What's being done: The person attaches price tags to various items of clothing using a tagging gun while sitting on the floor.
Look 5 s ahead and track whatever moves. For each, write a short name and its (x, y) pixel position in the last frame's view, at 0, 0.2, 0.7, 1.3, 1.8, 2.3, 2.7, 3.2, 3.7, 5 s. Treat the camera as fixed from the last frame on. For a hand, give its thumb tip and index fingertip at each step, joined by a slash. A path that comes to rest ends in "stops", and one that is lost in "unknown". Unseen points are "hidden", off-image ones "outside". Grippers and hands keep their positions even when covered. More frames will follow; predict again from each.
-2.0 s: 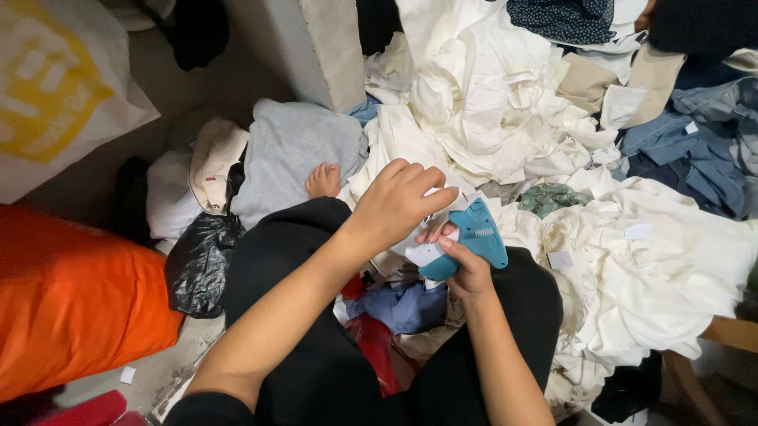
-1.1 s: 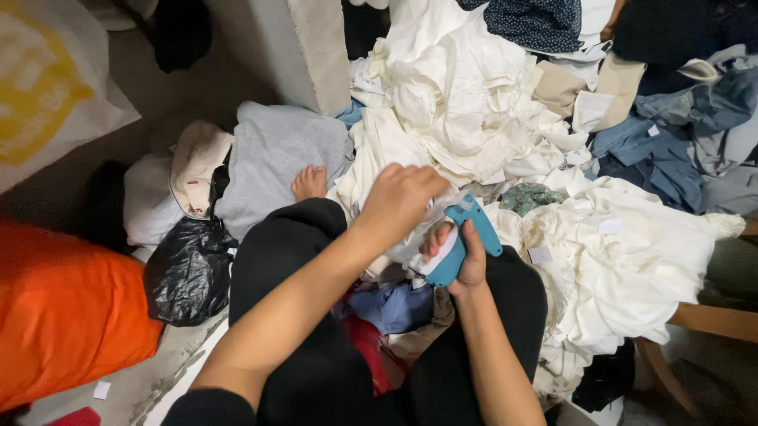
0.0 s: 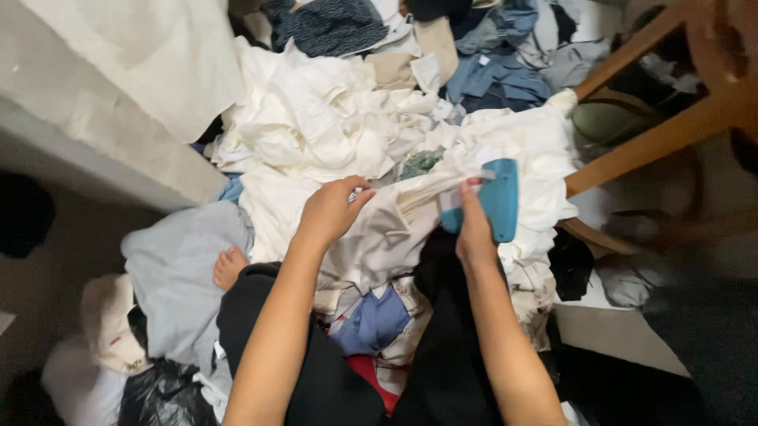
blue tagging gun: (494, 201) (667, 189) (492, 202) (356, 267) (421, 187) (424, 174) (419, 216) (376, 290) (440, 167) (391, 199)
stack of white price tags: (354, 195) (362, 196) (289, 190) (167, 178) (269, 211) (221, 262) (184, 300) (142, 345) hidden (301, 229)
off-white garment: (391, 225) (479, 188) (437, 215) (438, 199) stops
white garment with black label: (280, 213) (280, 213) (280, 213) (322, 240) (332, 206) (323, 218) (297, 233) (291, 287) (318, 236) (295, 213)
left hand: (370, 194)/(371, 190) (375, 198)/(375, 193) (355, 186)/(352, 183) (174, 156)/(187, 146) (279, 224)/(276, 184) (171, 183)/(186, 181) (81, 239)/(99, 252) (158, 339)/(153, 337) (112, 232)/(114, 231) (312, 237)/(301, 220)
right hand: (464, 187)/(469, 181) (620, 144)/(637, 134) (466, 197)/(475, 195) (338, 271)/(354, 269) (414, 199)/(409, 195) (393, 190)/(403, 188) (402, 229)/(406, 219) (379, 305)/(385, 287) (407, 170)/(414, 162) (382, 196)/(370, 199)

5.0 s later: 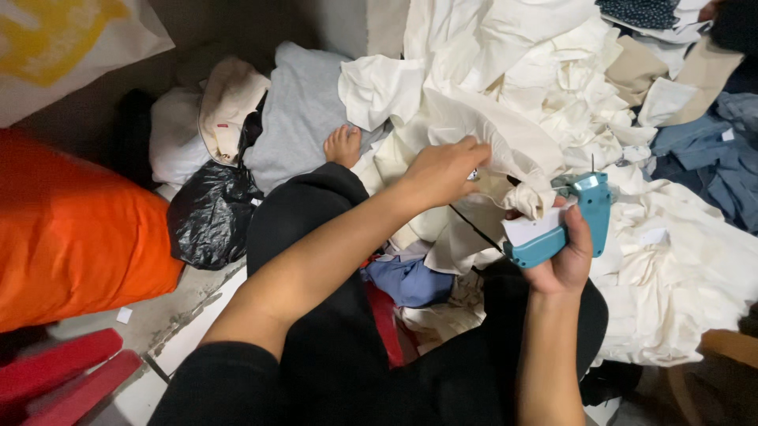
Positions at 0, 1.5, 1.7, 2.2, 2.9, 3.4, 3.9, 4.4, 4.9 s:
blue tagging gun: (580, 219) (537, 216) (569, 218) (533, 216) stops
stack of white price tags: (473, 175) (470, 139) (475, 138) (499, 139) (503, 137) (508, 137) (506, 132) (523, 140) (521, 137)
white garment with black label: (462, 148) (478, 177) (481, 185) (467, 183) (468, 187) (464, 188) (464, 188) (473, 194) (470, 195)
white price tag: hidden hidden hidden (520, 150) (527, 158) (534, 150) (533, 147) (551, 151) (549, 152)
left hand: (475, 190)/(481, 167) (500, 127)/(500, 113) (485, 140)/(505, 119) (520, 157)/(526, 133) (526, 143)/(534, 131) (531, 134)/(542, 126) (529, 128)/(538, 121) (548, 139)/(558, 133) (544, 132)/(554, 127)
right hand: (573, 210)/(558, 201) (505, 206)/(506, 198) (547, 198)/(543, 196) (493, 205)/(502, 196) (493, 204)/(504, 210) (492, 206)/(503, 222) (494, 203)/(500, 224) (498, 193)/(502, 208) (489, 201)/(498, 200)

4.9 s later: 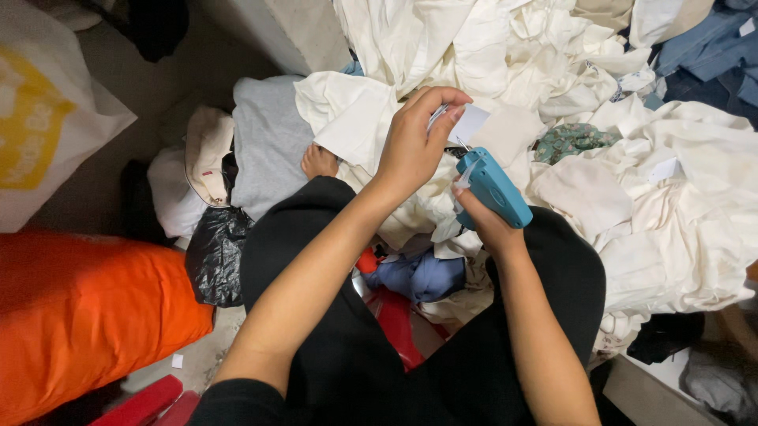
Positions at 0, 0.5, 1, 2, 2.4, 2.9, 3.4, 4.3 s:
blue tagging gun: (494, 188) (494, 188) (494, 190) (519, 197) (535, 201) (532, 207) (520, 205) (546, 194)
stack of white price tags: (437, 117) (437, 115) (437, 115) (442, 143) (442, 157) (423, 122) (444, 130) (465, 162)
white garment with black label: (426, 183) (426, 185) (426, 186) (437, 188) (445, 196) (436, 175) (439, 186) (439, 156)
white price tag: (470, 124) (469, 123) (470, 124) (532, 151) (558, 160) (532, 162) (513, 157) (557, 145)
left hand: (458, 106)/(468, 98) (458, 103)/(468, 96) (458, 104)/(468, 96) (477, 148)/(491, 132) (473, 175)/(476, 158) (458, 129)/(457, 117) (473, 121)/(486, 114) (496, 187)/(496, 157)
right hand: (445, 184)/(458, 181) (445, 183)/(457, 181) (448, 182)/(458, 179) (501, 193)/(494, 183) (524, 203)/(515, 195) (491, 187)/(499, 179) (480, 189)/(472, 190) (512, 176)/(511, 168)

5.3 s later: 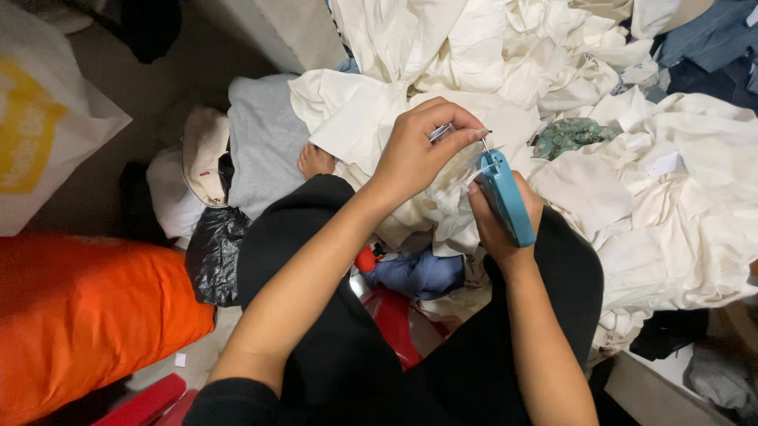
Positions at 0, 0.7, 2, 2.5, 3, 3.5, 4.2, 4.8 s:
blue tagging gun: (506, 198) (524, 205) outside (719, 232) (470, 182) (497, 153) (497, 156) (509, 162)
stack of white price tags: (441, 133) (469, 181) (480, 148) (469, 159) (432, 145) hidden hidden hidden
white garment with black label: (444, 172) (413, 137) outside (692, 236) (641, 207) stops
cream garment: hidden hidden (403, 189) (403, 189) (403, 189) (412, 172) (408, 178) (392, 179)
white price tag: (488, 154) hidden outside hidden hidden hidden hidden hidden
left hand: (480, 132)/(483, 126) (506, 173)/(508, 169) (517, 155)/(525, 148) (504, 160)/(510, 155) (437, 156)/(441, 137) (404, 184)/(394, 166) (381, 186)/(377, 177) (328, 183)/(323, 181)
right hand: (474, 181)/(481, 183) (527, 190)/(478, 215) outside (670, 216)/(724, 218) (464, 197)/(480, 188) (481, 160)/(498, 160) (473, 159)/(490, 167) (483, 163)/(497, 159)

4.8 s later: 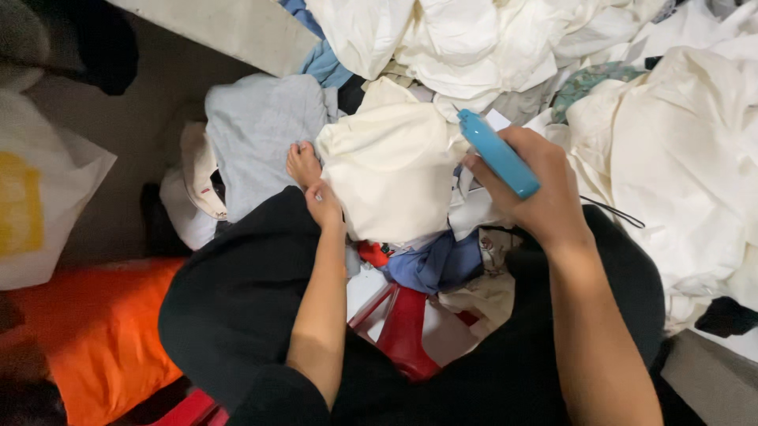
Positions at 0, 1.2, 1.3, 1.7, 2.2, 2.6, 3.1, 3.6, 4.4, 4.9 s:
blue tagging gun: (497, 154) (494, 142) (490, 148) (507, 196) (499, 213) (542, 187) (625, 210) (546, 199) (515, 191) (512, 190)
stack of white price tags: hidden hidden hidden (303, 202) (322, 209) (271, 186) (296, 145) (379, 151) (390, 156) (387, 150)
cream garment: (391, 166) (382, 197) (386, 228) (352, 273) (302, 296) (300, 263) (360, 281) (396, 262) (391, 257) (392, 257)
left hand: (324, 179)/(320, 177) (412, 152)/(425, 131) (407, 174)/(426, 153) (332, 201)/(347, 185) (318, 158)/(347, 148) (228, 120)/(251, 127) (320, 129)/(329, 117) (388, 167)/(377, 84) (423, 152)/(423, 137) (419, 143)/(420, 130)
right hand: (464, 160)/(484, 150) (452, 153)/(487, 138) (442, 161)/(480, 139) (455, 202)/(463, 168) (432, 230)/(470, 206) (497, 197)/(506, 175) (589, 228)/(588, 193) (512, 213)/(518, 180) (461, 201)/(472, 169) (456, 206)/(473, 168)

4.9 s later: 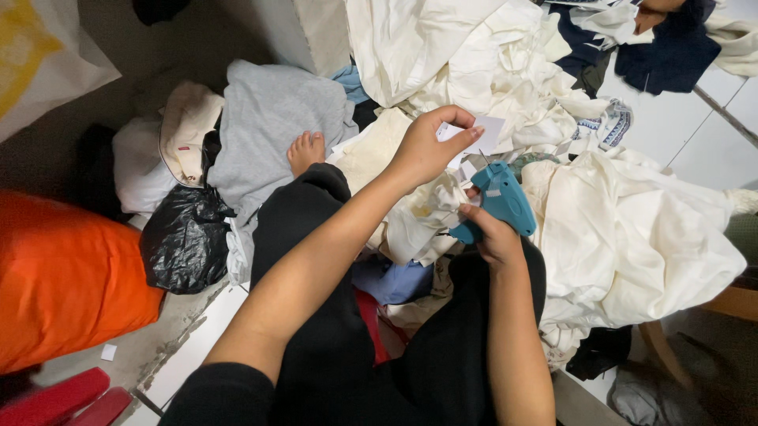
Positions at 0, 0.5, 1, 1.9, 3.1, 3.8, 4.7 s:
blue tagging gun: (502, 201) (504, 200) (508, 203) (540, 212) (507, 215) (497, 214) (502, 225)
stack of white price tags: (450, 133) (451, 133) (459, 150) (446, 181) (449, 155) (455, 162) hidden
cream garment: (424, 217) (424, 217) (426, 219) (445, 216) (434, 207) (428, 212) (432, 231)
white price tag: (486, 134) (487, 134) (500, 148) (560, 179) (515, 174) (510, 169) (522, 183)
left hand: (479, 132)/(478, 126) (479, 131)/(479, 126) (488, 150)/(491, 144) (485, 174)/(481, 179) (476, 137)/(479, 134) (485, 149)/(488, 145) (490, 185)/(499, 191)
right hand: (462, 202)/(472, 183) (465, 203)/(474, 184) (468, 204)/(476, 186) (514, 204)/(513, 198) (483, 211)/(480, 202) (478, 211)/(474, 201) (519, 205)/(480, 224)

